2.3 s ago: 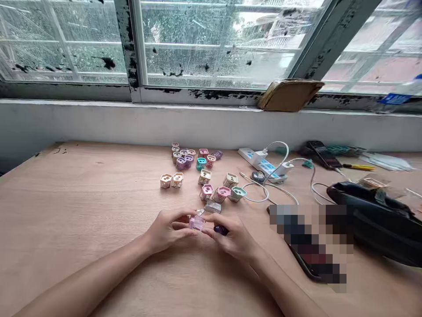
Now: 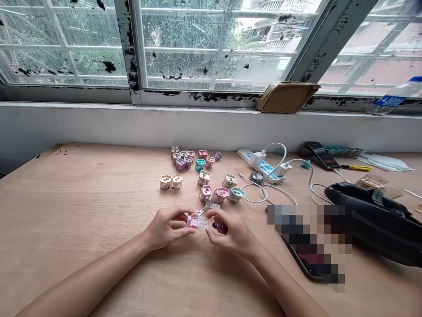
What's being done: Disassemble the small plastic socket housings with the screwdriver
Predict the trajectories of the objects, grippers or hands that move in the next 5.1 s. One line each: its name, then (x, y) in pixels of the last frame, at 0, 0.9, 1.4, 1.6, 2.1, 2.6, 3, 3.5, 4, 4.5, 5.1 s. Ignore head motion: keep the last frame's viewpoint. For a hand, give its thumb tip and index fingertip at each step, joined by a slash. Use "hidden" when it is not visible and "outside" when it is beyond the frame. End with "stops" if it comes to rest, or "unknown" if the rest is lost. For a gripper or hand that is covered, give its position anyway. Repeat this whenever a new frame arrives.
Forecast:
small translucent pink plastic housing: (197, 221) (196, 225) (195, 224) (194, 224) (195, 225) (195, 225) (194, 223) (195, 222) (195, 222) (193, 216) (185, 206)
screwdriver with purple and red handle: (218, 226) (215, 229) (212, 228) (213, 227) (213, 228) (213, 228) (216, 228) (215, 228) (215, 226) (222, 218) (229, 211)
left hand: (195, 232)/(196, 214) (196, 236)/(197, 217) (195, 236)/(196, 218) (195, 238)/(197, 218) (195, 236)/(197, 218) (195, 238)/(197, 219) (194, 233)/(195, 215) (195, 234)/(195, 216) (194, 235)/(196, 215) (194, 227)/(192, 211) (187, 210)/(184, 200)
right hand: (210, 229)/(207, 222) (201, 230)/(203, 226) (201, 228)/(200, 224) (197, 228)/(199, 224) (199, 234)/(199, 223) (198, 234)/(200, 226) (199, 229)/(197, 220) (198, 226)/(196, 219) (198, 226)/(196, 220) (210, 215)/(205, 214) (221, 207)/(220, 212)

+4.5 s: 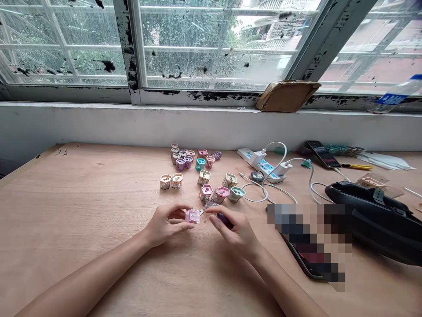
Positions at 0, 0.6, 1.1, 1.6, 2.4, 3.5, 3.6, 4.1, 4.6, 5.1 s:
small translucent pink plastic housing: (193, 216) (185, 205) (187, 208) (187, 209) (193, 221) (194, 225) (194, 225) (192, 225) (193, 223) (193, 221)
screwdriver with purple and red handle: (222, 217) (230, 211) (224, 209) (223, 214) (231, 214) (225, 217) (225, 217) (225, 217) (224, 216) (223, 213)
left hand: (194, 227)/(193, 211) (188, 210)/(184, 200) (190, 213)/(186, 203) (190, 214)/(187, 204) (192, 228)/(197, 213) (193, 227)/(197, 223) (192, 228)/(196, 223) (189, 230)/(194, 223) stops
right hand: (210, 215)/(205, 214) (222, 206)/(220, 211) (216, 206)/(216, 209) (217, 209)/(215, 213) (234, 209)/(231, 210) (229, 213)/(224, 213) (230, 212)/(225, 213) (230, 212)/(224, 212) (230, 211)/(224, 212) (225, 208)/(221, 212)

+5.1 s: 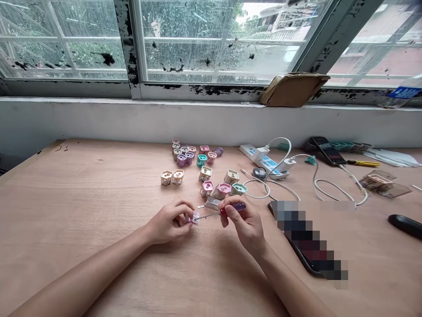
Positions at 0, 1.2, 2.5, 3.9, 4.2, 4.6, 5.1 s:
small translucent pink plastic housing: (194, 217) (190, 209) (191, 212) (188, 207) stops
left hand: (190, 226)/(194, 222) (187, 215)/(189, 213) (189, 216)/(190, 214) (188, 211)/(187, 208) stops
right hand: (226, 205)/(222, 209) (227, 199)/(226, 206) (232, 200)/(231, 201) (220, 209)/(221, 207) (221, 209)/(222, 208) (220, 209)/(222, 208) (225, 208)/(226, 207)

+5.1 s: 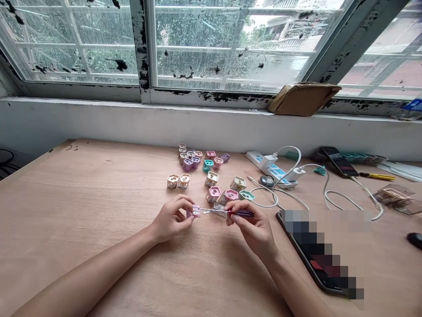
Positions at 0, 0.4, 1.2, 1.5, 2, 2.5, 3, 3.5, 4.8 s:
screwdriver with purple and red handle: (230, 212) (235, 210) (227, 215) (225, 216) (223, 216) (224, 216) (223, 217) (224, 218) (233, 208)
right hand: (232, 214)/(233, 214) (236, 212)/(237, 207) (230, 214)/(226, 210) (227, 217)/(223, 214) (225, 216)/(222, 215) (226, 215)/(223, 215) (225, 217)/(221, 216) (225, 218)/(222, 217) (232, 207)/(237, 207)

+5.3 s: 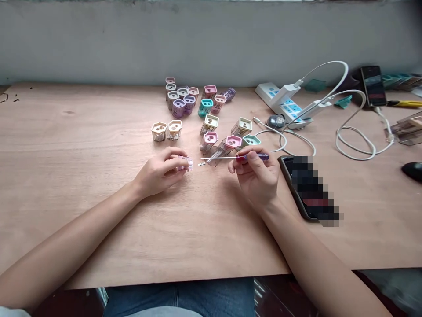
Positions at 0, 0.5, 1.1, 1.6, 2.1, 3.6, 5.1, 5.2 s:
small translucent pink plastic housing: (186, 164) (184, 160) (185, 167) (184, 169) (184, 173) stops
screwdriver with purple and red handle: (241, 158) (235, 164) (239, 167) (229, 170) (226, 170) (223, 174) hidden (219, 169)
left hand: (183, 170)/(190, 168) (181, 166)/(186, 163) (182, 171)/(189, 162) (182, 172)/(190, 164) (185, 173)/(191, 167) (187, 175)/(190, 176) stops
right hand: (247, 150)/(242, 155) (236, 157)/(236, 163) (246, 163)/(241, 165) (231, 166)/(228, 167) (225, 166)/(226, 170) (221, 169)/(227, 177) unknown

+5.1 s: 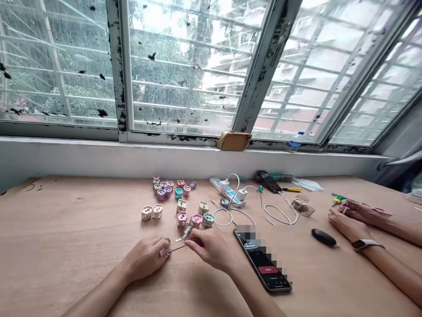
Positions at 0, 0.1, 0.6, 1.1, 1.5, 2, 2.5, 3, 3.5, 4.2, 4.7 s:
small translucent pink plastic housing: (165, 253) (165, 252) (163, 252) (166, 258) (161, 247) (158, 238) (160, 245) (161, 244) (167, 251) (169, 254) (162, 244)
screwdriver with purple and red handle: hidden (189, 243) (185, 247) (202, 264) (211, 252) (200, 235) (198, 238) (199, 241) (196, 245) (193, 245) (192, 244)
left hand: (164, 251)/(168, 253) (163, 251)/(167, 253) (162, 251)/(166, 252) (163, 259)/(170, 254) (158, 252)/(163, 243) (157, 247)/(160, 235) (158, 253)/(162, 238) (160, 252)/(161, 236) (164, 259)/(168, 245) (167, 262)/(171, 247) (162, 248)/(163, 232)

